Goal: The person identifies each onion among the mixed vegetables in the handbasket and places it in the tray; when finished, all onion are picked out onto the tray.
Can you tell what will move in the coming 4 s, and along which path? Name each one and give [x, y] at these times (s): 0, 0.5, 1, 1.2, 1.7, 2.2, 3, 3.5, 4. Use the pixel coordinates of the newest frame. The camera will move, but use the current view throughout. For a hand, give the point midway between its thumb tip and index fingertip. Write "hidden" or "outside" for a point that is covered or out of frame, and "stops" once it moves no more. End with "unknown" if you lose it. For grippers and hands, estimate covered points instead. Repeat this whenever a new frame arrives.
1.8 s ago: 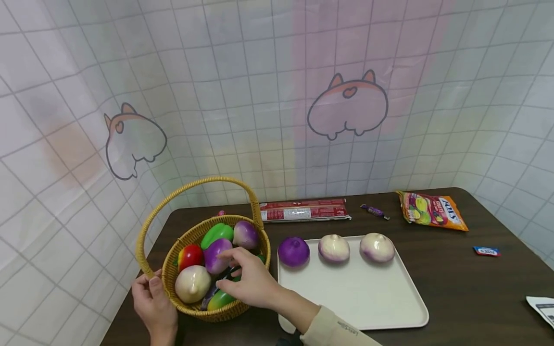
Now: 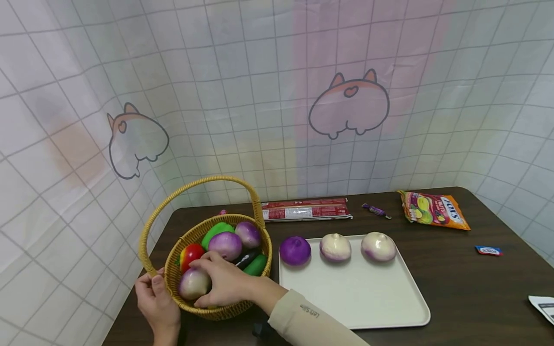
white and purple onion: [195, 284] [195, 285] [195, 287] [195, 286] [200, 285] [222, 280] [253, 270] [278, 276] [295, 284]
right hand: [196, 280] [198, 283] [198, 284] [198, 284] [201, 282] [217, 276] [243, 265] [268, 271] [288, 280]

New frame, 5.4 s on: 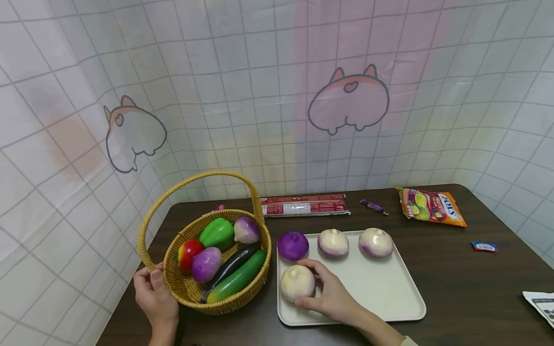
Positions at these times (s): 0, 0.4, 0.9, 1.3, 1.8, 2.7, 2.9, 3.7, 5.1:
right hand: [296, 277] [295, 278] [297, 275] [303, 263] [303, 243] [230, 250] [229, 245] [211, 242] [201, 256]

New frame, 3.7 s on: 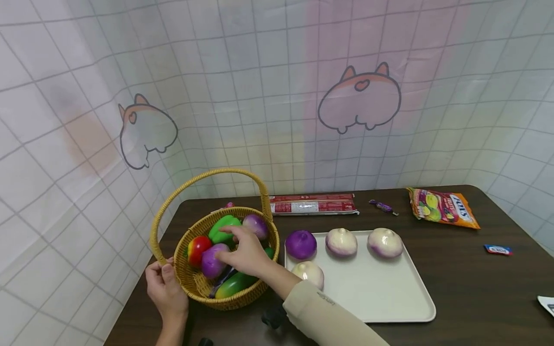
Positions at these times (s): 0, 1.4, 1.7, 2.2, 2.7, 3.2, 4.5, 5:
purple onion: [215, 260] [211, 264] [211, 264] [211, 256] [224, 259] [240, 269] [321, 262] [352, 275]
right hand: [220, 238] [210, 252] [211, 254] [211, 248] [222, 251] [236, 263] [316, 258] [345, 270]

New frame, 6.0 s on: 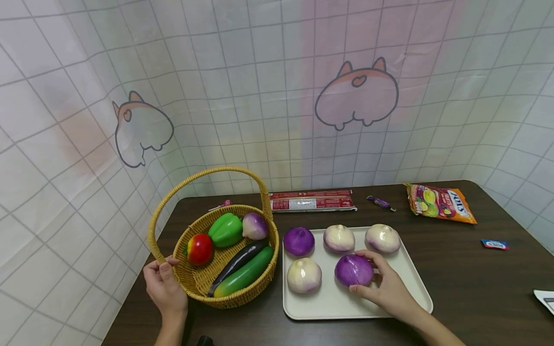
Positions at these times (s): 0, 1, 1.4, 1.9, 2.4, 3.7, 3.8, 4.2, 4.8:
white and purple onion: [255, 226] [255, 226] [255, 226] [255, 226] [255, 226] [253, 226] [252, 226] [249, 225] [242, 229]
right hand: [348, 265] [348, 264] [348, 246] [311, 232] [274, 228] [245, 222] [245, 222] [242, 222] [238, 226]

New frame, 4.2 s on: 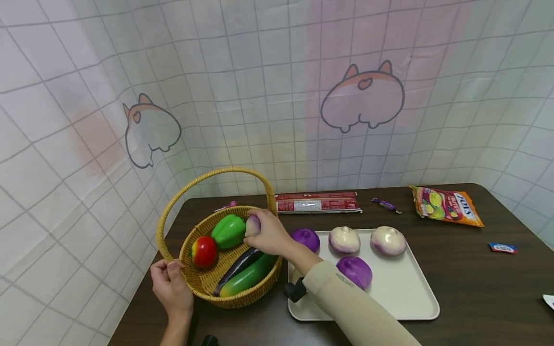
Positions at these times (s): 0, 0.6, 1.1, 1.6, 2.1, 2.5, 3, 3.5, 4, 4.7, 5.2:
white and purple onion: [255, 226] [247, 229] [244, 230] [242, 231] [242, 237] [252, 240] [277, 244] [309, 247] [348, 252] [391, 260] [411, 265]
right hand: [247, 223] [243, 227] [241, 226] [239, 226] [240, 231] [248, 235] [272, 240] [304, 243] [343, 244] [386, 252] [405, 254]

